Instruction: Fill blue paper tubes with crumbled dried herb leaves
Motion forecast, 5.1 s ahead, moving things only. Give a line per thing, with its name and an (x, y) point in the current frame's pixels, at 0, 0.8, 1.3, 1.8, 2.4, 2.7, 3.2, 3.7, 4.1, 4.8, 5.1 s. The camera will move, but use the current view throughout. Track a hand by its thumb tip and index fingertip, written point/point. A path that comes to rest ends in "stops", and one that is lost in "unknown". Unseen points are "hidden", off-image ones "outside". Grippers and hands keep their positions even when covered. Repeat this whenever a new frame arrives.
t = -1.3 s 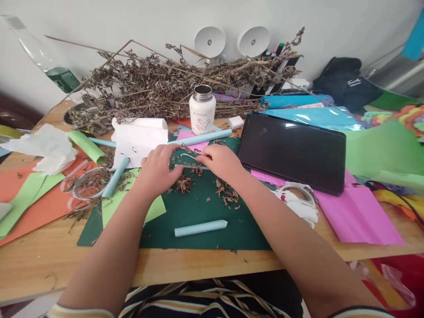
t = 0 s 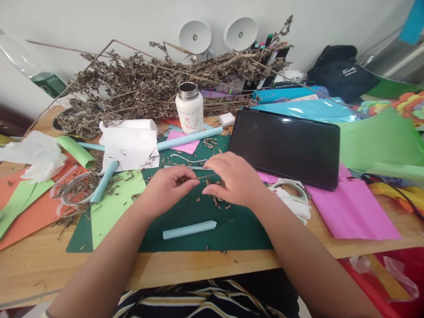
left hand: (195, 181)/(193, 185) (194, 179)/(191, 182) (195, 174)/(192, 173) (192, 170)/(188, 175) (194, 173)/(193, 171) (197, 177)/(194, 178) (192, 173)/(187, 175) (200, 184)/(192, 193) (187, 179)/(180, 189) (200, 179)/(194, 181) (198, 175)/(202, 177)
right hand: (202, 185)/(206, 171) (229, 165)/(235, 182) (220, 148)/(230, 162) (190, 177)/(192, 175) (211, 179)/(228, 184) (192, 184)/(202, 185) (206, 179)/(225, 183) (198, 182)/(207, 189) (214, 172)/(222, 178) (208, 176)/(202, 165) (203, 178)/(195, 173)

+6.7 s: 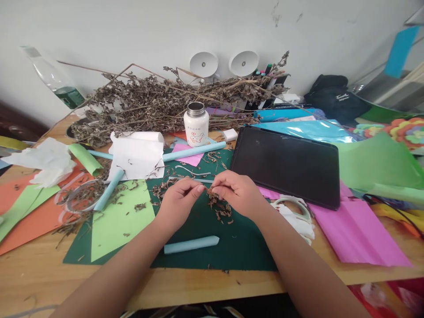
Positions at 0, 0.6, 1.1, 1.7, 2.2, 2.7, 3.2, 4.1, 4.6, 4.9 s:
short light blue paper tube with slanted tip: (191, 245) (191, 245) (191, 245) (191, 245) (192, 243) (189, 209) (181, 218) (196, 217) (197, 206) (196, 206)
left hand: (202, 187)/(202, 195) (211, 199)/(217, 193) (203, 189)/(200, 192) (205, 191)/(215, 188) (199, 246)/(199, 240) (194, 210)/(209, 202) (177, 226)/(187, 218) (188, 208)/(195, 203) (182, 199)/(179, 208) (180, 199)/(179, 209)
right hand: (214, 188)/(212, 189) (210, 186)/(207, 185) (206, 190)/(198, 190) (215, 186)/(207, 187) (228, 180)/(223, 182) (227, 203)/(220, 203) (214, 222)/(206, 222) (221, 237)/(219, 234) (234, 213)/(222, 207) (236, 215)/(218, 208)

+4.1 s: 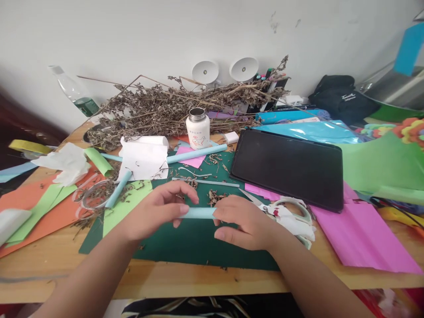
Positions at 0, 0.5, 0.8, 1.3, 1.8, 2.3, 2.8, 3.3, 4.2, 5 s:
short light blue paper tube with slanted tip: (192, 213) (195, 203) (193, 204) (193, 212) (209, 200) (181, 199) (187, 208) (195, 208) (192, 207) (193, 201)
left hand: (185, 205)/(193, 200) (181, 197)/(179, 206) (180, 197)/(179, 206) (185, 205)/(185, 214) (159, 197)/(169, 198) (164, 197)/(165, 203) (171, 200)/(171, 207) (184, 201)/(182, 208) (183, 200)/(179, 208) (181, 197)/(178, 205)
right hand: (215, 231)/(215, 231) (228, 210)/(216, 204) (229, 212)/(213, 206) (221, 231)/(221, 231) (241, 204)/(236, 218) (236, 188)/(229, 191) (218, 197)/(216, 201) (216, 203)/(218, 203) (219, 203)/(218, 200) (228, 200)/(213, 198)

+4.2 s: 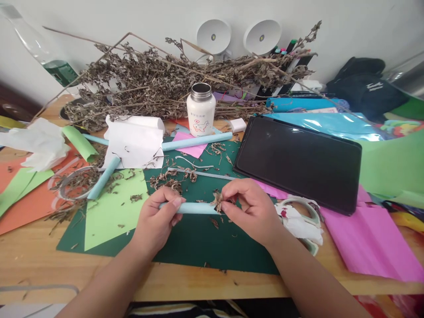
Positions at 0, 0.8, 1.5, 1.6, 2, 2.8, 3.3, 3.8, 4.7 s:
short light blue paper tube with slanted tip: (191, 208) (193, 201) (188, 198) (188, 199) (188, 201) (187, 192) (188, 195) (188, 193) (190, 201)
left hand: (179, 198)/(175, 207) (177, 194)/(174, 202) (170, 192)/(166, 201) (172, 192)/(169, 200) (175, 194)/(172, 202) (166, 188)/(162, 196) (173, 190)/(171, 199) (178, 191)/(176, 198) (178, 196)/(177, 205)
right hand: (224, 203)/(224, 200) (236, 203)/(220, 200) (227, 200)/(219, 191) (226, 204)/(217, 195) (220, 229)/(209, 207) (209, 204)/(200, 205) (231, 186)/(223, 186) (223, 190)/(212, 182) (229, 200)/(222, 198)

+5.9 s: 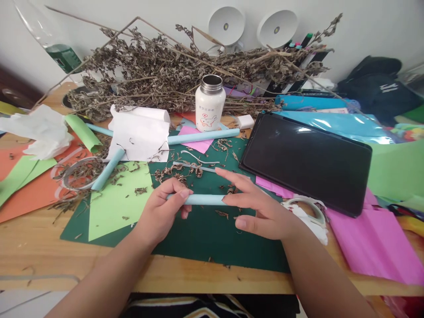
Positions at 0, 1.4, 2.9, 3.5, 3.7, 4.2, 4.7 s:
short light blue paper tube with slanted tip: (198, 200) (179, 181) (208, 203) (202, 199) (199, 198) stops
left hand: (187, 190)/(185, 198) (170, 179)/(164, 187) (192, 191)/(187, 199) (191, 188)/(187, 197) (186, 189)/(182, 198) (184, 187)/(181, 197) (183, 188)/(178, 196)
right hand: (232, 223)/(217, 207) (277, 186)/(255, 180) (240, 193)/(239, 187) (234, 196)/(222, 195) (232, 195)/(219, 193) (233, 207)/(224, 204) (237, 200)/(225, 201)

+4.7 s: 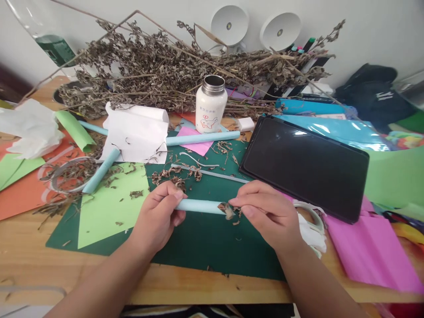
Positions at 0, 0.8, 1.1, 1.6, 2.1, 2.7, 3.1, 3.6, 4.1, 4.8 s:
short light blue paper tube with slanted tip: (197, 206) (198, 210) (198, 204) (195, 198) (190, 182) (210, 204) (210, 210) (208, 211) (209, 209) (178, 188)
left hand: (182, 193)/(176, 202) (185, 195)/(178, 205) (181, 191)/(176, 201) (175, 187)/(171, 198) (174, 181)/(175, 186) (191, 197)/(193, 203) (192, 203)/(194, 206) (191, 200)/(192, 207) (190, 201)/(190, 210) (165, 181)/(162, 187)
right hand: (240, 208)/(227, 209) (236, 237)/(222, 222) (271, 222)/(243, 210) (251, 196)/(246, 193) (243, 216)/(243, 208) (276, 197)/(279, 196) (247, 213)/(244, 213) (248, 227)/(239, 218) (240, 213)/(239, 216) (245, 212)/(231, 209)

